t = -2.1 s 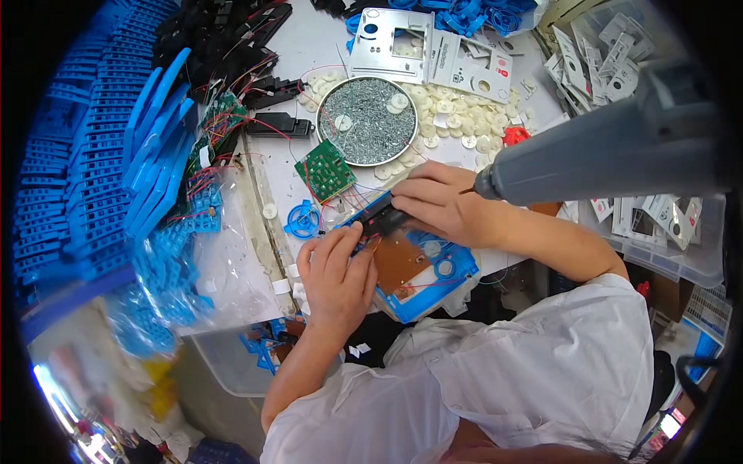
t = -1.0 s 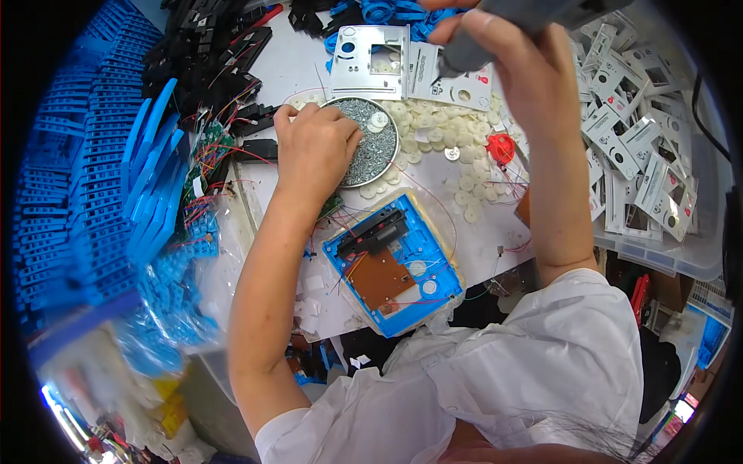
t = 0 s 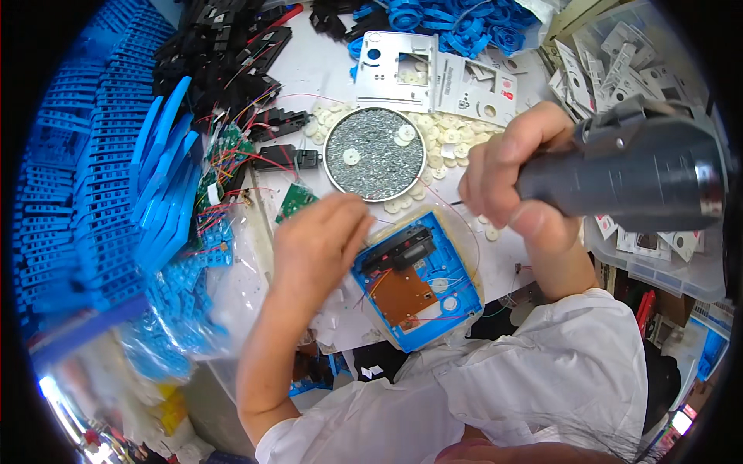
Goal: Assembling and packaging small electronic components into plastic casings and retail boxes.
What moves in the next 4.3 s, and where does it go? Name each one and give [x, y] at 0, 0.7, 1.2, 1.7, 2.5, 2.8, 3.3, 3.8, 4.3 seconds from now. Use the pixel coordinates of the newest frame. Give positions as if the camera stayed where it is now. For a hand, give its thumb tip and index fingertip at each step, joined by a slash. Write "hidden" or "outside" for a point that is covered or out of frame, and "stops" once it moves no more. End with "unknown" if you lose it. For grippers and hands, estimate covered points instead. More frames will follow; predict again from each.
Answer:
grey electric screwdriver: [615, 176] [635, 247] [560, 201] [528, 198] [606, 85] stops
blue casing with brown circuit board: [417, 282] [417, 282] [417, 282] [422, 294] [369, 359] [298, 415] [301, 384] hidden hidden
black plastic module: [398, 251] [398, 251] [398, 251] [369, 296] [326, 362] [279, 392] hidden hidden hidden
blue wheel knob: [301, 281] [301, 281] [301, 281] [301, 281] [301, 281] [301, 281] [301, 281] [344, 315] [450, 289]
left hand: [363, 221]/[365, 211] [415, 264]/[410, 253] [359, 194]/[352, 165] [411, 267]/[410, 252] [336, 366]/[311, 327] [283, 402]/[273, 382] [311, 368]/[306, 364] [329, 299]/[327, 297] [436, 283]/[438, 274]
right hand: [521, 234]/[496, 137] [550, 345]/[557, 259] [444, 259]/[451, 205] [413, 243]/[427, 220] [617, 175]/[682, 153] [433, 188]/[421, 171] [432, 138]/[421, 122] [456, 238]/[450, 227] [463, 275]/[457, 263]

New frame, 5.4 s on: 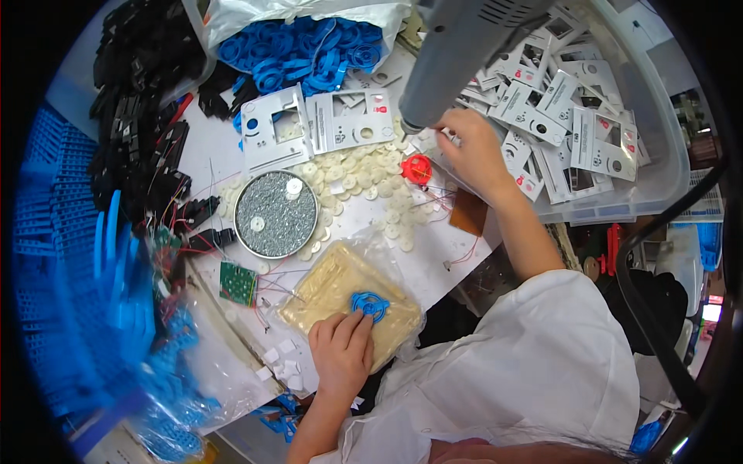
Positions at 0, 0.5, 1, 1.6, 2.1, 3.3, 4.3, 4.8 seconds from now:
blue casing panel with keypad holes: hidden [101, 260] [107, 253] [114, 281] [244, 298] [232, 314] [273, 311] [281, 312]
white printed faceplate: [447, 157] [460, 156] [480, 194] [327, 360] [272, 328] [302, 375] [288, 340] [294, 328]
left hand: [365, 334]/[368, 318] [338, 356]/[337, 336] [103, 256]/[101, 283] [146, 342]/[134, 322] [282, 373]/[266, 336] [269, 394]/[263, 339] [268, 406]/[274, 343] [312, 376]/[288, 347]
right hand: [437, 143]/[431, 129] [470, 147]/[464, 118] [526, 189]/[512, 160] [390, 253]/[340, 246] [306, 269]/[277, 249] [314, 293]/[312, 273] [345, 317]/[309, 283] [347, 318]/[344, 299]

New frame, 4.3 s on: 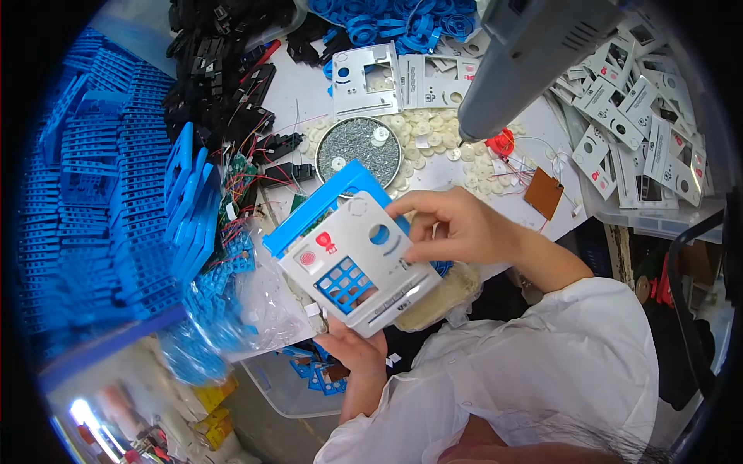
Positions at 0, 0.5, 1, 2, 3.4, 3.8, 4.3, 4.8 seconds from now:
blue casing panel with keypad holes: [342, 244] [351, 246] [351, 247] [353, 267] [351, 268] [355, 283] [359, 289] [361, 294]
white printed faceplate: [359, 263] [361, 261] [361, 263] [358, 284] [346, 290] [356, 298] [368, 299] [369, 307]
left hand: [310, 337]/[333, 278] [364, 316]/[346, 285] [356, 323]/[342, 287] [323, 321]/[279, 296] [317, 303]/[292, 278] [295, 336]/[303, 292] [292, 328]/[305, 292] [315, 333]/[314, 294]
right hand: [414, 261]/[386, 222] [414, 264]/[416, 245] [412, 256]/[412, 235] [402, 284]/[391, 238] [408, 309]/[401, 292] [412, 300]/[407, 298] [425, 302]/[421, 300] [423, 307]/[420, 301]

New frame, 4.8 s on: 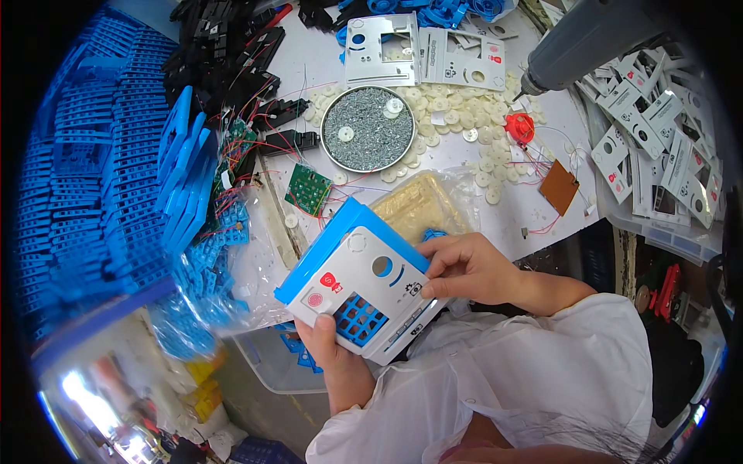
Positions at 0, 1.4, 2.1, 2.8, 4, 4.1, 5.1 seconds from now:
blue casing panel with keypad holes: [362, 278] [364, 282] [361, 288] [363, 274] [381, 240] [389, 289] [410, 242]
white printed faceplate: [368, 291] [373, 294] [368, 303] [372, 293] [386, 266] [387, 265] [399, 230]
left hand: [309, 317]/[310, 273] [314, 318]/[324, 268] [325, 319]/[302, 284] [324, 306]/[304, 263] [319, 286]/[322, 259] [316, 288]/[322, 257] [375, 263]/[336, 231]
right hand: [426, 295]/[422, 288] [428, 293]/[426, 278] [420, 297]/[395, 249] [427, 291]/[405, 239] [457, 286]/[439, 243] [457, 287]/[439, 259] [441, 223]/[433, 170]

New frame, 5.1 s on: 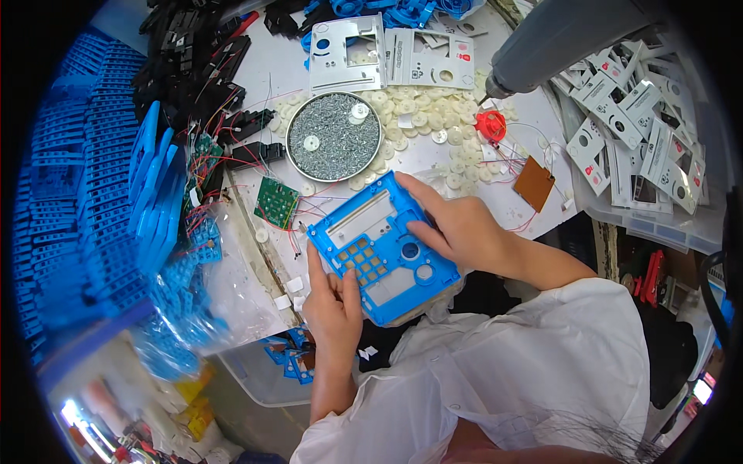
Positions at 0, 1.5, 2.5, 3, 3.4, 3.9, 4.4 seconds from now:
small white plastic gear: hidden [440, 156] [382, 242] [409, 267] [413, 259] [412, 264] [413, 258]
left hand: [350, 273]/[308, 243] [394, 295]/[394, 266] [381, 253]/[380, 264] [406, 279]/[405, 279] [400, 289]/[401, 260] [398, 292]/[411, 266] [398, 293]/[409, 265]
right hand: [414, 228]/[403, 175] [441, 173]/[436, 158] [393, 257]/[391, 242] [425, 275]/[421, 261] [431, 268]/[431, 258] [427, 265]/[424, 259] [428, 267]/[418, 256]

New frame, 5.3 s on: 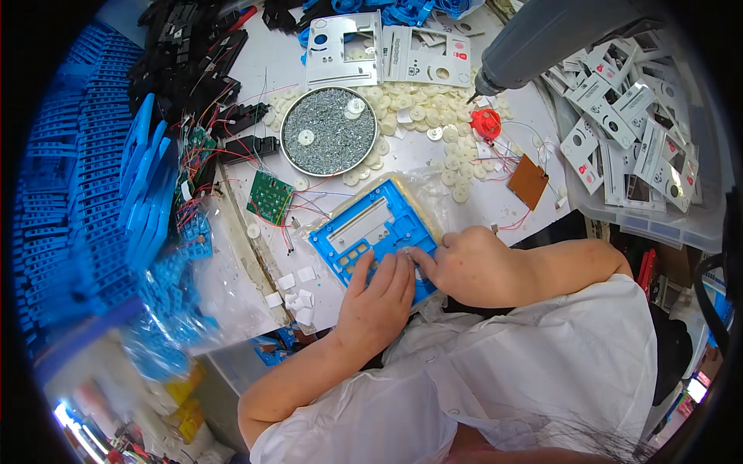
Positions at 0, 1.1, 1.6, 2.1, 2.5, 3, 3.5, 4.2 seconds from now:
grey electric screwdriver: [551, 37] [516, 43] [609, 210] [591, 235] [584, 243] [587, 251] [554, 252] [534, 277]
left hand: [401, 291]/[408, 265] [329, 122]/[326, 118] [410, 253]/[410, 246] [410, 260]/[404, 254] [405, 276]/[404, 262] [407, 287]/[407, 264] [400, 280]/[402, 265] [404, 282]/[404, 268]
right hand: [445, 276]/[421, 255] [436, 96]/outside [485, 267]/[453, 206] [452, 296]/[434, 256] [458, 283]/[444, 248] [454, 290]/[439, 251] [438, 289]/[424, 260] [428, 296]/[418, 284]

